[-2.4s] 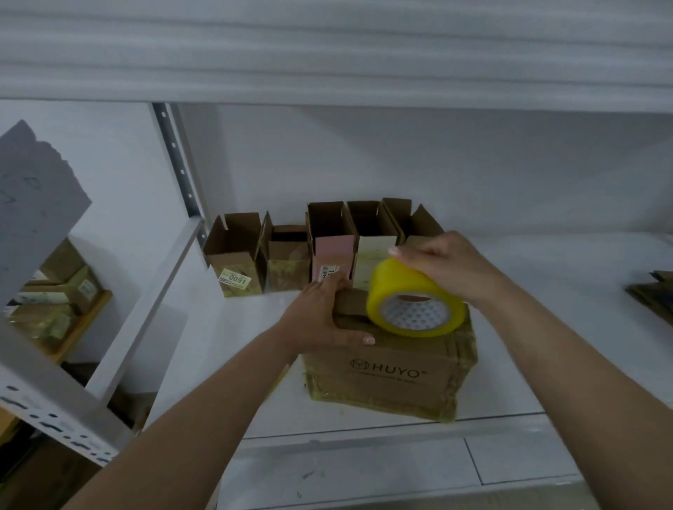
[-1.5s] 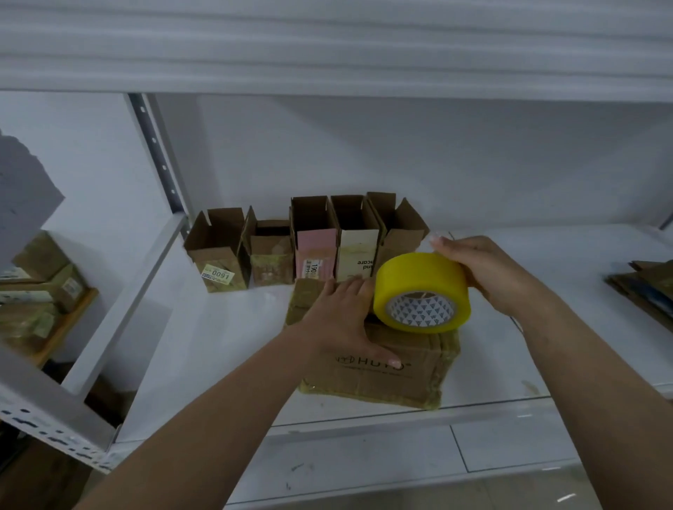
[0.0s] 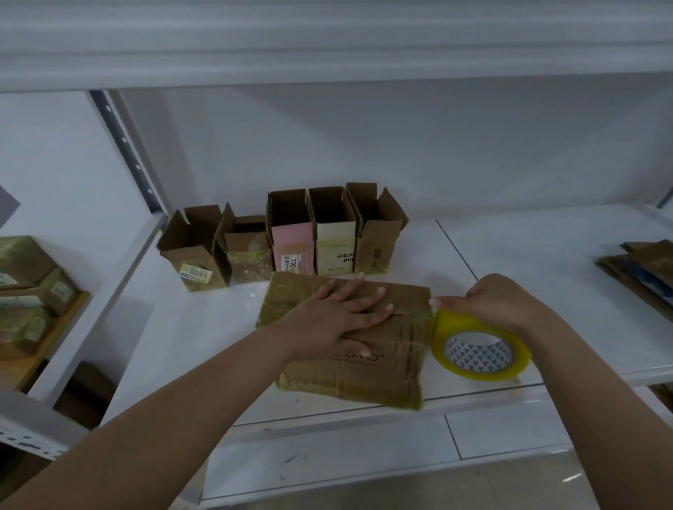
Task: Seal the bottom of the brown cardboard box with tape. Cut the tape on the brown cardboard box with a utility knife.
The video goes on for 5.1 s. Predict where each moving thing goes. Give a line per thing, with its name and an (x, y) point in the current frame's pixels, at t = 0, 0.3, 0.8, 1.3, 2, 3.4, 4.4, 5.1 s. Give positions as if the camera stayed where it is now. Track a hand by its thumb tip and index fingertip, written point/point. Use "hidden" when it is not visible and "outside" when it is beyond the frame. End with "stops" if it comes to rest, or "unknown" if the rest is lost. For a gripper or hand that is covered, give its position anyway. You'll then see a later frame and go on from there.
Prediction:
brown HUYO cardboard box: (349, 342) (352, 345) (348, 343) (348, 343) (320, 342) (335, 322) (339, 327) (314, 329)
yellow tape roll: (480, 346) (483, 351) (475, 364) (470, 369) (440, 371) (476, 382) (469, 380) (437, 354)
yellow utility knife: hidden hidden (247, 361) (247, 370) (401, 307) (415, 306) (404, 335) (335, 291)
left hand: (371, 350)/(392, 303) (376, 353)/(396, 308) (249, 281)/(240, 267) (231, 372)/(232, 371) (399, 296)/(397, 326) (403, 301)/(400, 323) (391, 370)/(391, 337) (380, 288)/(360, 297)
right hand: (427, 300)/(478, 309) (429, 312)/(475, 320) (431, 321)/(467, 338) (431, 326)/(466, 346) (421, 340)/(439, 358) (459, 325)/(458, 335) (457, 324)/(451, 331) (403, 291)/(400, 299)

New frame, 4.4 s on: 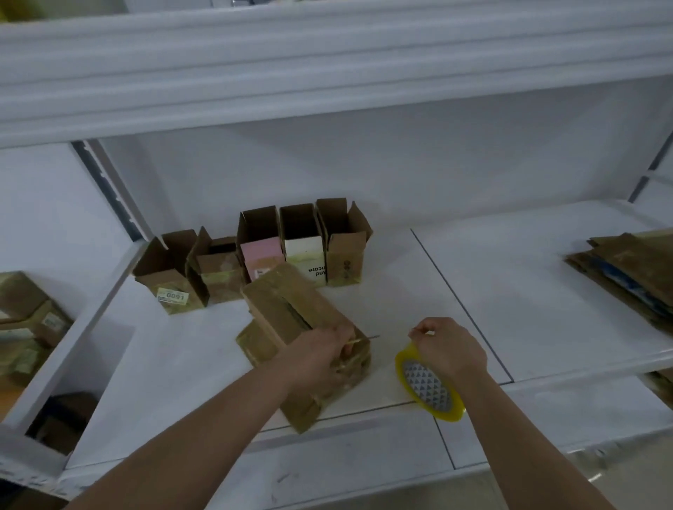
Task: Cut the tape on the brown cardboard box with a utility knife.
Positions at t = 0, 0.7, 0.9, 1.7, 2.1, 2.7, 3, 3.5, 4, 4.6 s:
brown HUYO cardboard box: (303, 339) (270, 342) (270, 342) (270, 342) (270, 342) (270, 342) (270, 342) (270, 342) (273, 334) (276, 336)
yellow tape roll: (429, 383) (381, 357) (372, 358) (395, 367) (390, 373) (385, 388) (384, 390) (384, 392) (387, 385) (419, 388)
yellow utility knife: (353, 342) (263, 303) (298, 298) (197, 372) (207, 377) (226, 398) (241, 413) (277, 319) (308, 344) (307, 379)
left hand: (350, 377)/(350, 345) (318, 298)/(306, 308) (353, 294)/(332, 320) (236, 352)/(228, 384) (242, 359)/(233, 390) (247, 375)/(266, 399) (253, 387)/(270, 416) (295, 309)/(303, 342) (317, 328)/(317, 358) (340, 342)/(322, 390)
right hand: (415, 329)/(411, 336) (347, 299)/(347, 307) (344, 299)/(335, 307) (333, 339)/(365, 334) (322, 348)/(364, 342) (325, 359)/(360, 357) (325, 361)/(363, 362) (326, 360)/(365, 364) (347, 362)/(349, 352) (372, 349)/(370, 363)

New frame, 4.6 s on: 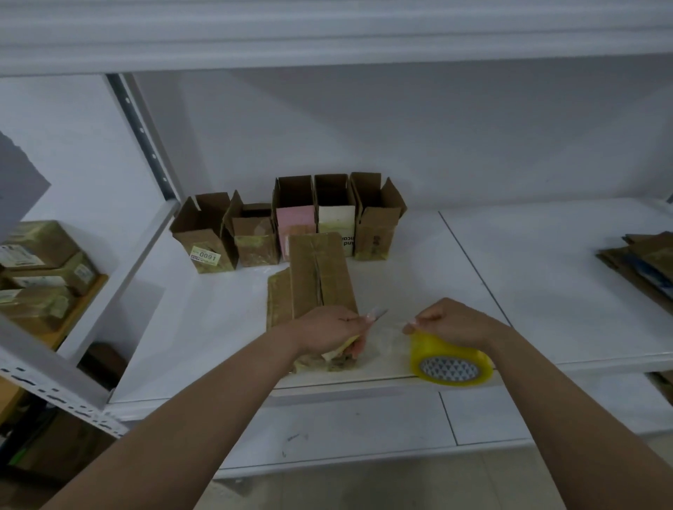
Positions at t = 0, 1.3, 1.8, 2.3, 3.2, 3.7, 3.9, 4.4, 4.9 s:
brown HUYO cardboard box: (316, 299) (314, 302) (347, 307) (301, 303) (319, 319) (308, 323) stops
yellow tape roll: (450, 361) (437, 361) (435, 359) (436, 359) (436, 358) (415, 305) (405, 312) (387, 339) (401, 337)
yellow utility knife: (352, 339) (362, 302) (329, 289) (309, 288) (304, 282) (299, 277) (313, 261) (279, 297) (230, 360)
left hand: (379, 310)/(357, 353) (360, 324)/(350, 305) (352, 320)/(332, 301) (301, 299)/(311, 276) (312, 353)/(345, 308) (324, 264)/(331, 269) (362, 262)/(348, 280) (313, 302)/(297, 327) (254, 343)/(250, 376)
right hand: (405, 321)/(402, 334) (417, 303)/(415, 312) (415, 303)/(417, 315) (420, 303)/(418, 316) (414, 304)/(418, 322) (387, 250)/(375, 256) (364, 257)/(357, 275) (350, 293)/(350, 297) (330, 305)/(376, 295)

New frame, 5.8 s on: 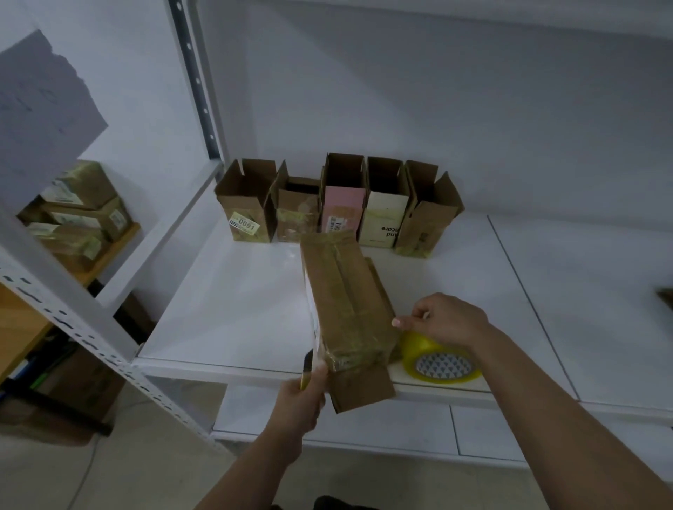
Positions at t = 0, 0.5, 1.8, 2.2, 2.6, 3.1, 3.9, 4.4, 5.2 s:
brown HUYO cardboard box: (348, 313) (348, 313) (352, 312) (352, 314) (354, 313) (343, 308) (343, 308) (343, 308) (383, 319)
yellow tape roll: (442, 358) (435, 364) (486, 359) (463, 363) (466, 365) (472, 339) (499, 305) (508, 342) (508, 342)
yellow utility knife: (306, 375) (346, 287) (409, 329) (377, 299) (393, 303) (423, 285) (407, 289) (261, 321) (253, 337)
left hand: (328, 361)/(326, 393) (352, 284)/(362, 321) (413, 320)/(388, 342) (387, 296)/(384, 317) (407, 317)/(381, 308) (454, 294)/(448, 308) (428, 285)/(428, 284) (276, 322)/(254, 322) (365, 370)/(369, 316)
right hand: (388, 315)/(409, 324) (382, 315)/(409, 332) (443, 308)/(436, 315) (444, 305)/(441, 313) (452, 307)/(450, 317) (472, 278)/(458, 290) (502, 290)/(502, 286) (409, 307)/(403, 288) (377, 372)/(390, 312)

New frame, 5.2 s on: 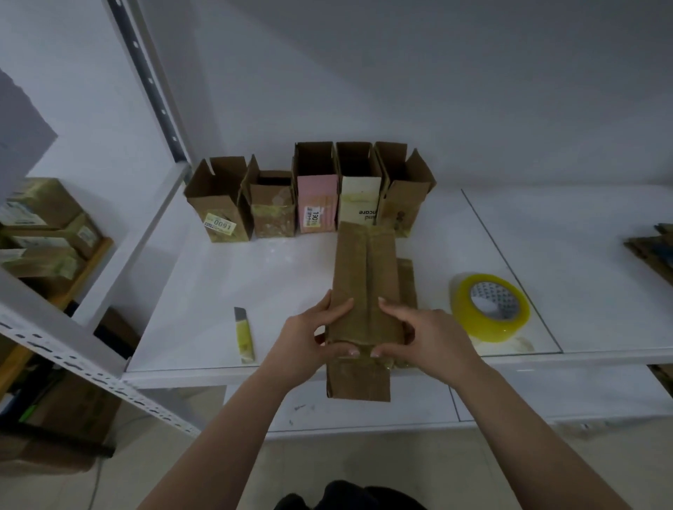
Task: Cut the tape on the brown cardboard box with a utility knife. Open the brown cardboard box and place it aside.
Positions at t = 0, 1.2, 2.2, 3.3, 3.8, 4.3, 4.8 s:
left hand: (356, 351)/(355, 299) (327, 345)/(323, 341) (329, 346)/(324, 336) (374, 347)/(380, 299) (371, 347)/(380, 300) (372, 347)/(381, 300) (376, 328)/(368, 288)
right hand: (368, 352)/(375, 292) (371, 347)/(382, 294) (372, 350)/(382, 296) (395, 349)/(403, 365) (381, 363)/(394, 366) (387, 351)/(411, 351) (414, 323)/(405, 305)

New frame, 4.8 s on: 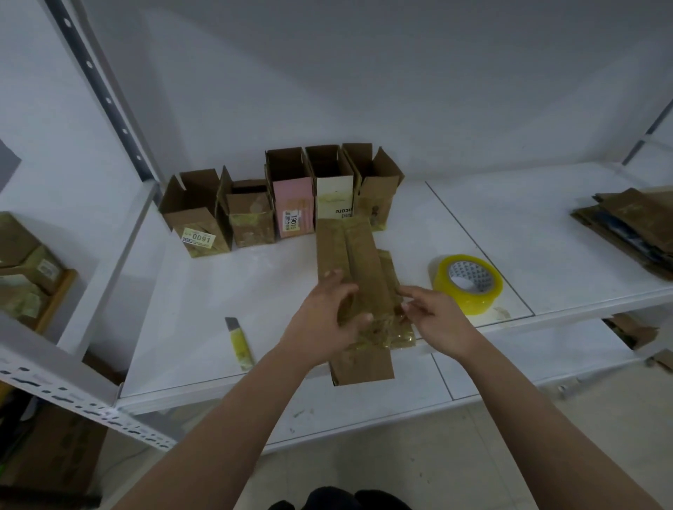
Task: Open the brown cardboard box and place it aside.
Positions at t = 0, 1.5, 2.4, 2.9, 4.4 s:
left hand: (370, 313)/(357, 278) (339, 268)/(346, 259) (356, 351)/(337, 287) (339, 352)/(326, 341) (348, 357)/(318, 341)
right hand: (403, 304)/(392, 290) (351, 277)/(380, 250) (362, 353)/(367, 291) stops

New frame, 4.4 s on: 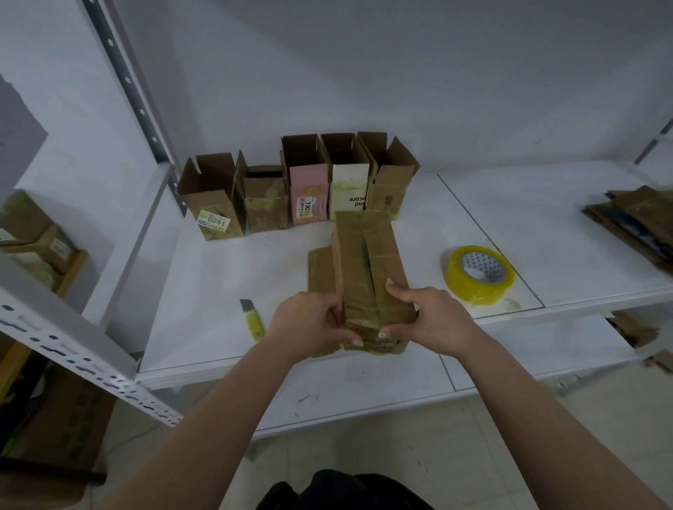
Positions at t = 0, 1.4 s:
left hand: (365, 339)/(335, 322) (390, 312)/(399, 283)
right hand: (375, 332)/(384, 276) (398, 340)/(416, 348)

